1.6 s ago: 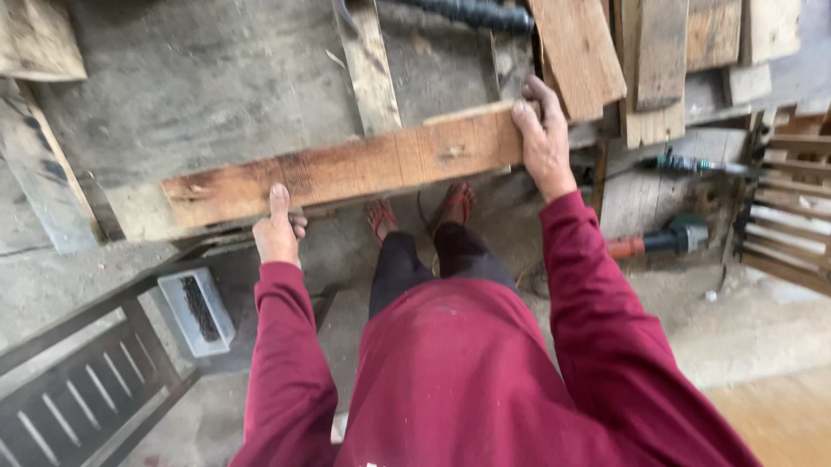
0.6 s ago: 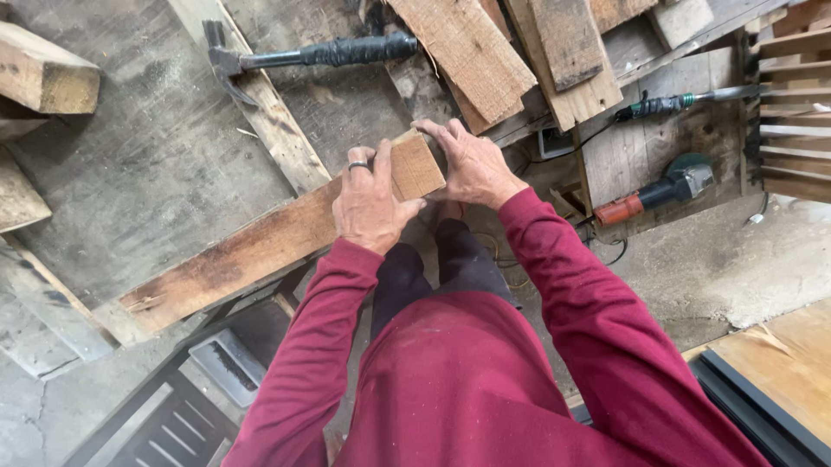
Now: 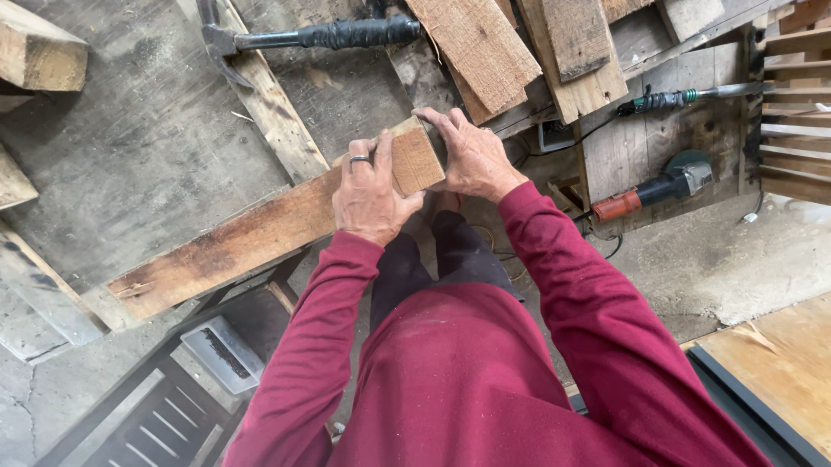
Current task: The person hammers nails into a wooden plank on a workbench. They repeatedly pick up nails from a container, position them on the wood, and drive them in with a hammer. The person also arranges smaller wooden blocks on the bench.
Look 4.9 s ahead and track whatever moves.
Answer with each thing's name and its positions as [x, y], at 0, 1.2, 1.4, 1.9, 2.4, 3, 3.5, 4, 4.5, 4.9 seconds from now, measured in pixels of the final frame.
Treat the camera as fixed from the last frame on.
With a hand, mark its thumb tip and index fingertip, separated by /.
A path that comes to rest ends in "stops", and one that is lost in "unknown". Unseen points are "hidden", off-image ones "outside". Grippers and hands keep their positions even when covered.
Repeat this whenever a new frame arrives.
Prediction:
claw hammer with black grip: [309, 36] [309, 36] [309, 36] [315, 53] [466, 169] [456, 262] [465, 266] [452, 260] [465, 245] [552, 408]
left hand: [422, 195]/[386, 130] [307, 203]/[329, 197] [307, 181]/[326, 180] [363, 161]/[359, 155] [359, 147]/[357, 138] [409, 171]/[409, 162] [419, 175]/[422, 164] [415, 178]/[420, 167] [357, 147]/[364, 132] [349, 143]/[353, 130]
right hand: [420, 188]/[418, 109] [338, 235]/[336, 228] [323, 143]/[321, 133] [321, 68]/[323, 33] [434, 231]/[444, 227] [436, 311]/[442, 308] [436, 316]/[442, 308] [435, 299]/[441, 302] [453, 287]/[453, 291] [456, 354]/[462, 333]

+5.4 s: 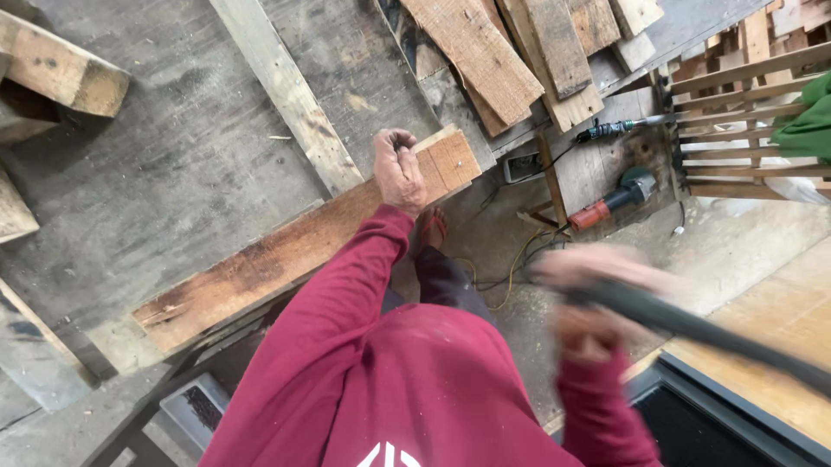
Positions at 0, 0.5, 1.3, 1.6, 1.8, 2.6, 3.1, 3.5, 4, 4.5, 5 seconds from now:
claw hammer with black grip: [708, 335] [489, 225] [481, 241] [466, 233] [626, 258] [481, 231] [467, 240] [536, 241] [461, 208] [411, 87] [423, 72]
left hand: [400, 152]/[405, 141] [418, 158]/[415, 141] [412, 180]/[410, 171] [411, 180]/[414, 169] [383, 167]/[376, 149] [368, 160]/[361, 160] [365, 158]/[360, 157] [365, 155]/[360, 156] [360, 169]/[355, 168] [344, 242]/[333, 233] [127, 435]/[99, 447]
right hand: [579, 296]/[547, 271] [488, 258]/[487, 262] [484, 282]/[486, 289] [472, 276]/[474, 282] [560, 316]/[539, 294] [479, 269]/[477, 279] [461, 273]/[465, 280] [469, 284]/[468, 266] [466, 246]/[468, 248] [433, 131]/[431, 103] [287, 410]/[263, 395]

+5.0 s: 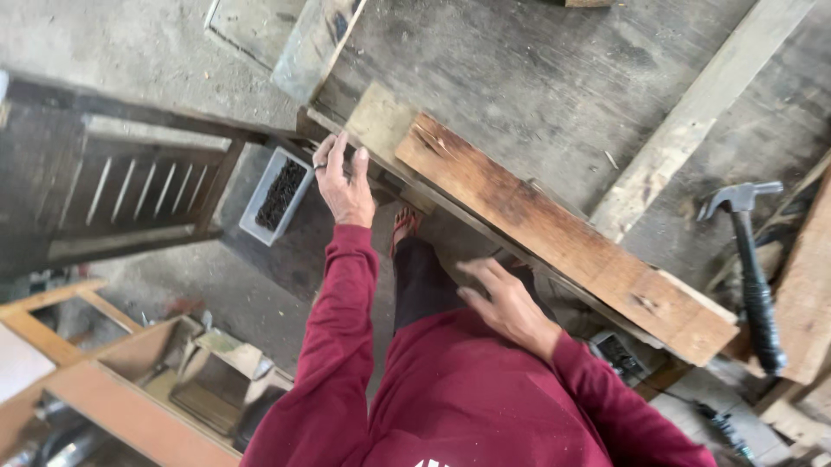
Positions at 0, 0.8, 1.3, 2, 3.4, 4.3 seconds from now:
long reddish-brown wooden plank: [561, 241] [561, 241] [571, 233] [572, 230] [573, 228] [579, 226]
pale wooden block: [379, 122] [411, 142] [432, 190] [452, 167] [461, 169] [468, 165]
left hand: [366, 153]/[348, 134] [373, 128]/[382, 103] [388, 154]/[430, 94] [387, 154]/[422, 93] [399, 135]/[399, 124] [398, 137]/[396, 123]
right hand: [467, 292]/[466, 261] [447, 203]/[457, 171] [451, 211]/[461, 194] [471, 209]/[470, 198] [482, 211]/[451, 196] [479, 208]/[453, 194]

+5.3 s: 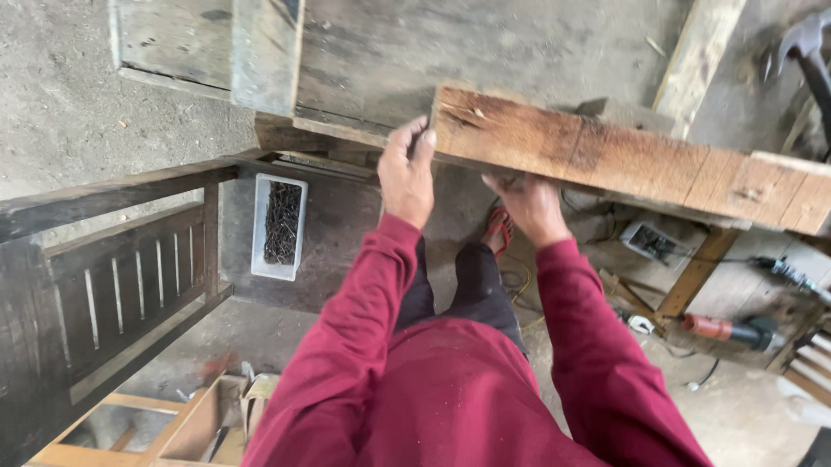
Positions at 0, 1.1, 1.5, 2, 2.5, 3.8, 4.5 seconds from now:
pale wooden block: [480, 119] [464, 226] stops
handful of nails: hidden hidden hidden [184, 346] [181, 355] [190, 347] [159, 345]
left hand: [429, 137]/[420, 122] [223, 376]/[223, 366] [203, 354]/[189, 349] [161, 351]/[176, 342] [149, 370]/[170, 349] [155, 337]/[182, 333] [129, 337]/[142, 331]
right hand: [503, 183]/[514, 149] [219, 375]/[202, 373] [202, 352]/[173, 341] [169, 346]/[166, 341] [159, 352]/[150, 340] [163, 348]/[169, 342] [228, 333]/[232, 326]

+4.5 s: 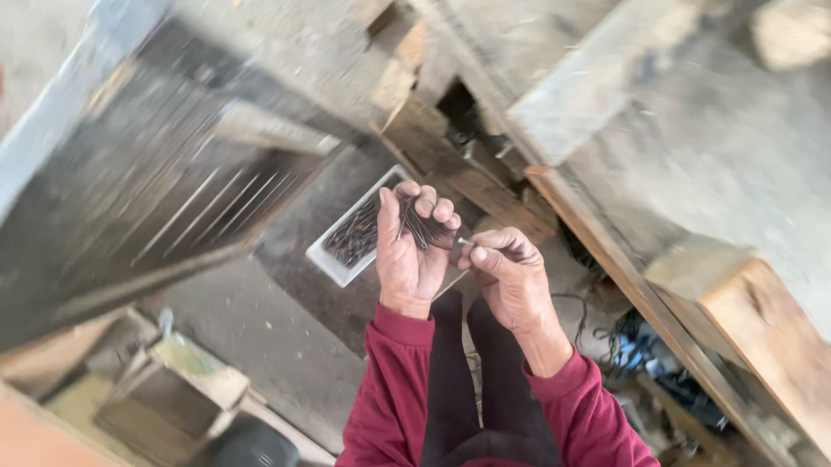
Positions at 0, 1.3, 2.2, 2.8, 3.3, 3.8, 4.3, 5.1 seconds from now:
claw hammer with black grip: hidden outside outside [659, 400] [657, 410] [687, 422] [666, 407] outside
handful of nails: [418, 223] outside outside [729, 331] [717, 329] [714, 326] [721, 282] [716, 256]
left hand: [389, 194]/[414, 196] outside outside [742, 344]/[743, 336] [733, 346]/[733, 335] [725, 342]/[732, 333] [742, 293]/[764, 277] [731, 258]/[735, 243]
right hand: [482, 253]/[487, 248] outside outside [614, 419]/[611, 422] [618, 429]/[613, 431] [653, 454]/[643, 450] [634, 440]/[620, 442] outside

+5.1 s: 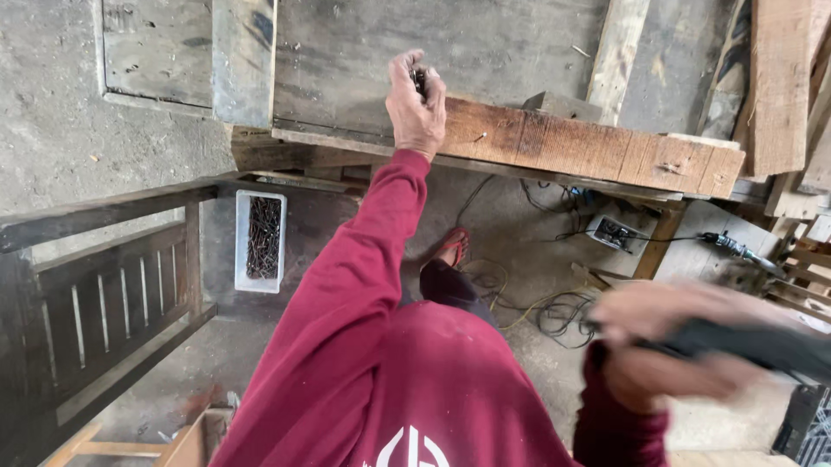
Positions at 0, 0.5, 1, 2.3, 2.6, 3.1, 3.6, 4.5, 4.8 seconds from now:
claw hammer with black grip: [747, 344] [605, 178] [703, 269] [493, 196] [499, 181] [530, 147] [552, 138] [509, 164] [513, 161]
handful of nails: [419, 82] [405, 79] [405, 58] [357, 126] [393, 172] hidden hidden [403, 116] [409, 113]
left hand: [429, 74]/[421, 61] [415, 64]/[415, 57] [414, 60]/[406, 47] [345, 105]/[352, 89] [371, 157]/[379, 154] [369, 91]/[369, 101] [364, 96]/[367, 107] [415, 95]/[404, 91] [420, 94]/[411, 90]
right hand: [685, 319]/[647, 289] [563, 270]/[550, 261] [646, 285]/[616, 270] [493, 246]/[496, 253] [518, 230]/[521, 236] [532, 200]/[532, 191] [536, 194]/[529, 184] [525, 211]/[525, 216] [530, 205]/[532, 201]

